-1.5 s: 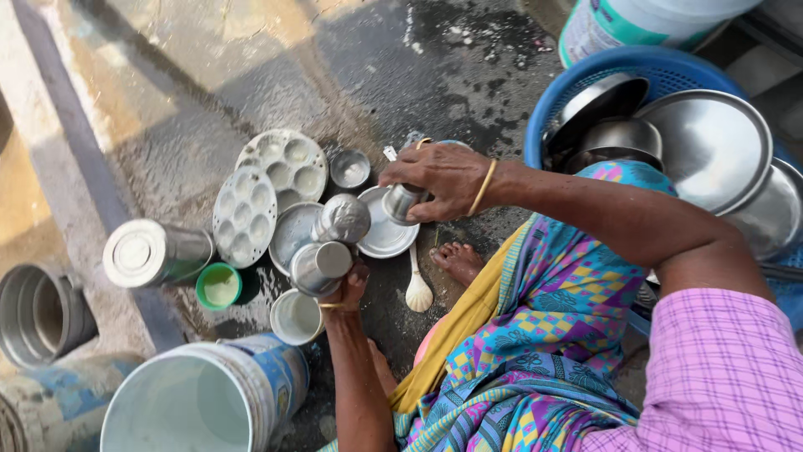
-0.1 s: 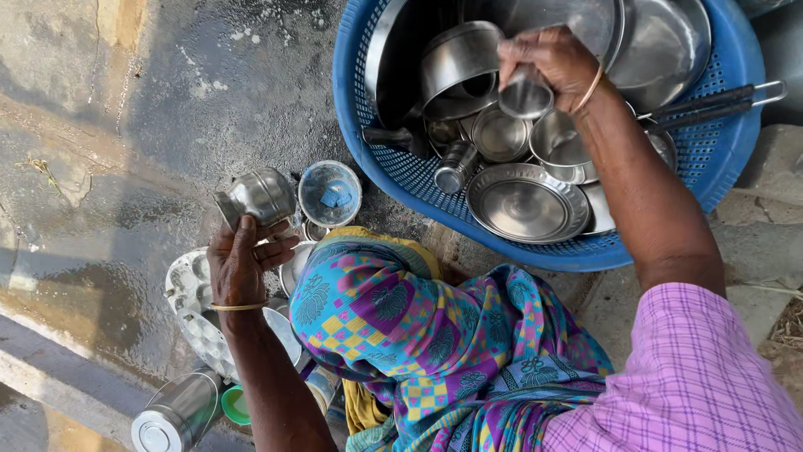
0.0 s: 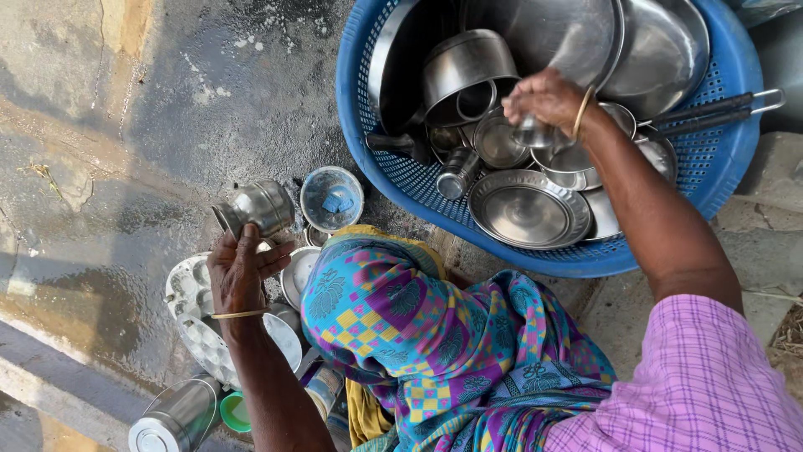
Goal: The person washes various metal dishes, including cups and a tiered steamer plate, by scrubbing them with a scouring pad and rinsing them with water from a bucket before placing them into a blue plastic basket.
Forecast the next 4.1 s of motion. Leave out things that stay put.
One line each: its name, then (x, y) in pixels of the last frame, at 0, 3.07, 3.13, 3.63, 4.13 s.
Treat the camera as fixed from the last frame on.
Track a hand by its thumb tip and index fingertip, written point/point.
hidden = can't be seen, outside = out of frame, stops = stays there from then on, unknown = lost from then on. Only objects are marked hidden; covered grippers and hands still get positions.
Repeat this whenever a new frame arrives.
small steel cup: (533, 129) (527, 105) stops
small rounded steel pot: (256, 210) outside outside hidden hidden
left hand: (249, 230)/(260, 226) outside outside outside (402, 30)/outside
right hand: (509, 102)/(511, 108) outside outside unknown

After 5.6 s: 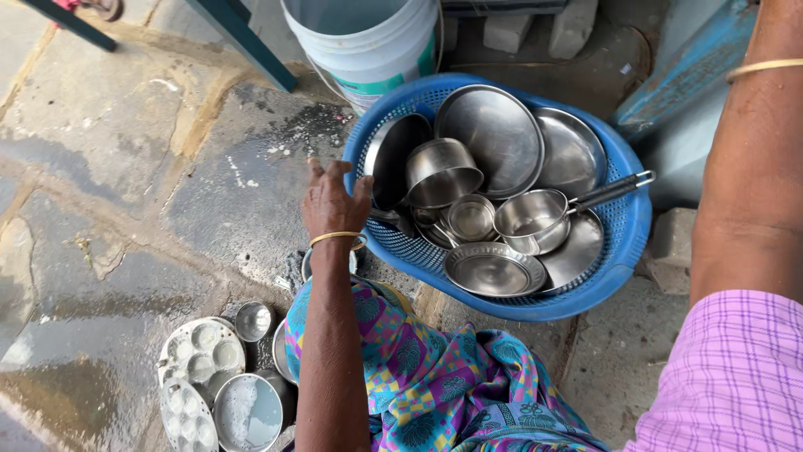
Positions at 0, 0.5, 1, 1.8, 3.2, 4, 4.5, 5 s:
shallow steel bowl: (266, 361) (266, 361) (266, 361) (266, 361) (223, 422) (226, 409) (220, 414) (201, 432)
small blue and white plastic tub: hidden hidden outside outside outside outside (298, 435) (309, 427)
left hand: (364, 179)/(344, 165) (282, 292)/(241, 276) outside (444, 448)/(439, 421) outside outside (305, 429)/(298, 434) (291, 417)/(303, 430)

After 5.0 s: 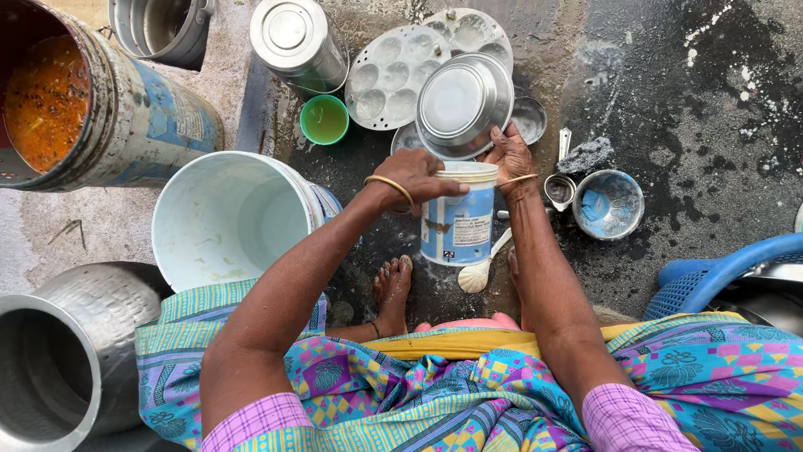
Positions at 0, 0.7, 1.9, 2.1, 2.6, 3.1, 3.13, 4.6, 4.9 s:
shallow steel bowl: (464, 105) (456, 112) (425, 107) (416, 112) (429, 115) (409, 121) (415, 124) (441, 106) (432, 110)
small blue and white plastic tub: (457, 213) (445, 243) (460, 220) (429, 233) (431, 255) (423, 214) (415, 222) (370, 244) (375, 242)
left hand: (465, 190)/(436, 193) (448, 218)/(425, 219) (437, 183)/(437, 197) (427, 238)/(400, 220) (412, 234)/(416, 227) (373, 178)/(386, 209) (370, 193)/(374, 215) (370, 266)/(352, 244) (374, 262)/(359, 240)
right hand: (494, 131)/(493, 114) (485, 124)/(484, 105) (430, 172)/(433, 159) (428, 165)/(434, 156) (432, 153)/(430, 144) (431, 185)/(425, 185) (441, 181)/(436, 182) (490, 66)/(491, 70) (474, 77)/(474, 75)

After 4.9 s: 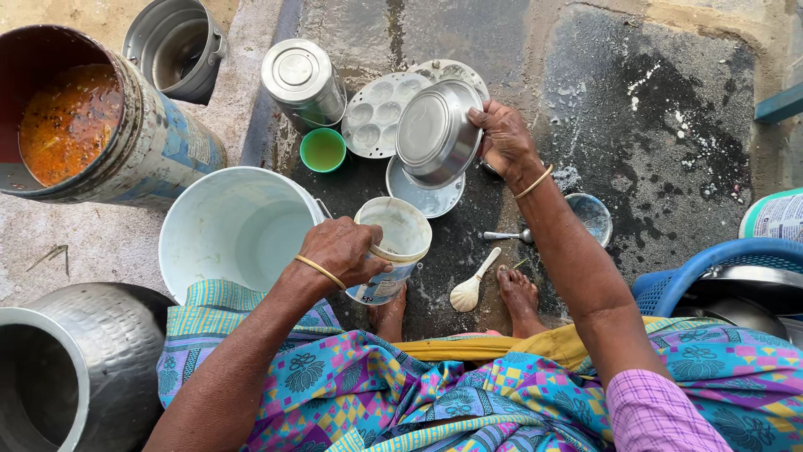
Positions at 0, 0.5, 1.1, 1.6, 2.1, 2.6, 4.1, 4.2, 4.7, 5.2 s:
shallow steel bowl: (440, 132) (440, 118) (437, 158) (439, 155) (436, 173) (434, 180) (431, 152) (433, 151) (441, 149) (437, 136)
small blue and white plastic tub: (388, 249) (386, 250) (387, 248) (387, 248) (384, 249) (368, 241) (380, 241) (417, 231) (377, 212) (395, 254)
left hand: (386, 268)/(370, 249) (387, 272)/(373, 248) (386, 271)/(374, 249) (387, 271)/(374, 249) (386, 272)/(372, 250) (367, 262)/(350, 244) (379, 205)/(351, 207) (419, 198)/(393, 200) (381, 242)/(351, 217) (394, 264)/(370, 241)
right hand: (471, 110)/(470, 109) (471, 124)/(468, 114) (471, 153)/(462, 125) (474, 163)/(459, 136) (463, 153)/(468, 165) (460, 157)/(469, 172) (449, 164)/(446, 145) (448, 161)/(445, 145) (442, 177)/(438, 169) (448, 192)/(437, 184)

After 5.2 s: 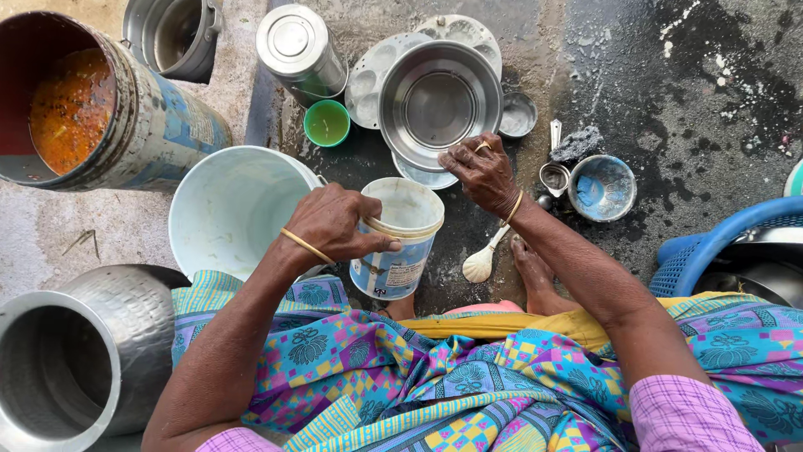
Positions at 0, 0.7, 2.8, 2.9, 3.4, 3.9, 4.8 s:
shallow steel bowl: (440, 105) (442, 116) outside outside (712, 287) (722, 306) (700, 274)
small blue and white plastic tub: (395, 237) (417, 234) hidden (365, 164) (381, 176) (391, 202) (362, 208)
left hand: (394, 248)/(370, 225) (425, 236)/(396, 215) unknown
right hand: (456, 166)/(443, 158) (446, 176)/(442, 166) outside outside (670, 288)/(682, 288) (721, 276)/(746, 270) (548, 145)/(546, 128)

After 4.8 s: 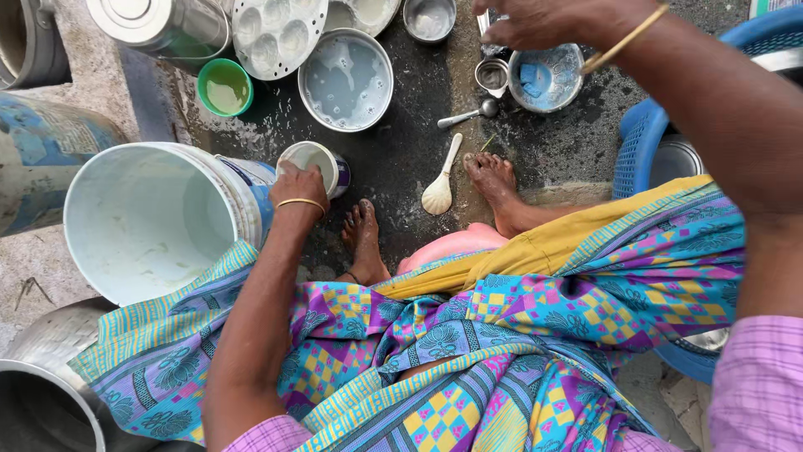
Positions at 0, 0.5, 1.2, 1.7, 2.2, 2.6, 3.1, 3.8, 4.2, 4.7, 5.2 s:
white plastic rice spoon: (442, 183) (451, 173) (408, 117) (432, 149) stops
grey scouring pad: outside outside outside (527, 5) (507, 36) outside (438, 89) (397, 110) (427, 120) (460, 106) (448, 99)
round straight-sided steel pan: (345, 80) (345, 80) (345, 80) (345, 80) (345, 80) (345, 80) (345, 80) (353, 86) (387, 89) (433, 58) (428, 40)
left hand: (320, 191)/(312, 171) (306, 226)/(276, 138) (320, 172)/(286, 93) (316, 169)/(288, 89) (314, 169)/(287, 89) (316, 172)/(289, 95) (187, 139)/(124, 86) (215, 165)/(167, 114) (213, 173)/(168, 125) (224, 181)/(182, 132) (231, 180)/(193, 129)
right hand: (488, 35)/(482, 11) (455, 158)/(446, 144) (422, 136)/(423, 129) (499, 48)/(490, 40) (528, 25)/(525, 16) outside (433, 73)/(436, 86) (405, 91)/(407, 84) (434, 101)/(437, 97) (469, 88)/(474, 90) (448, 74)/(449, 87)

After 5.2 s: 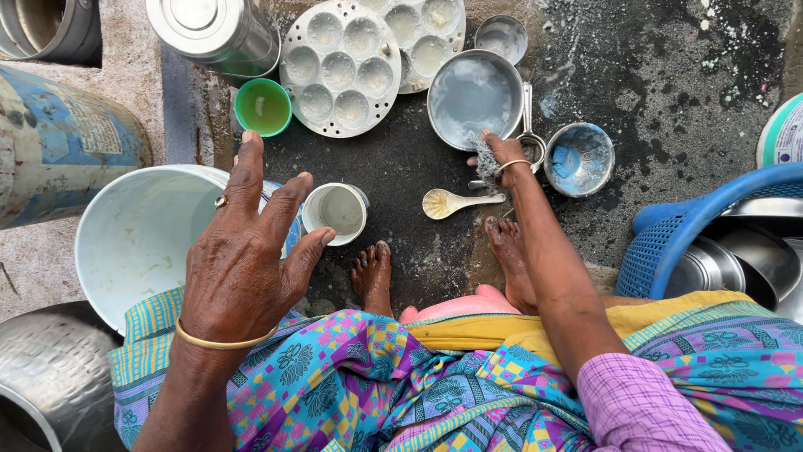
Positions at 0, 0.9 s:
round straight-sided steel pan: (476, 100) (470, 116)
right hand: (486, 135)/(482, 146) (513, 74)/(512, 71)

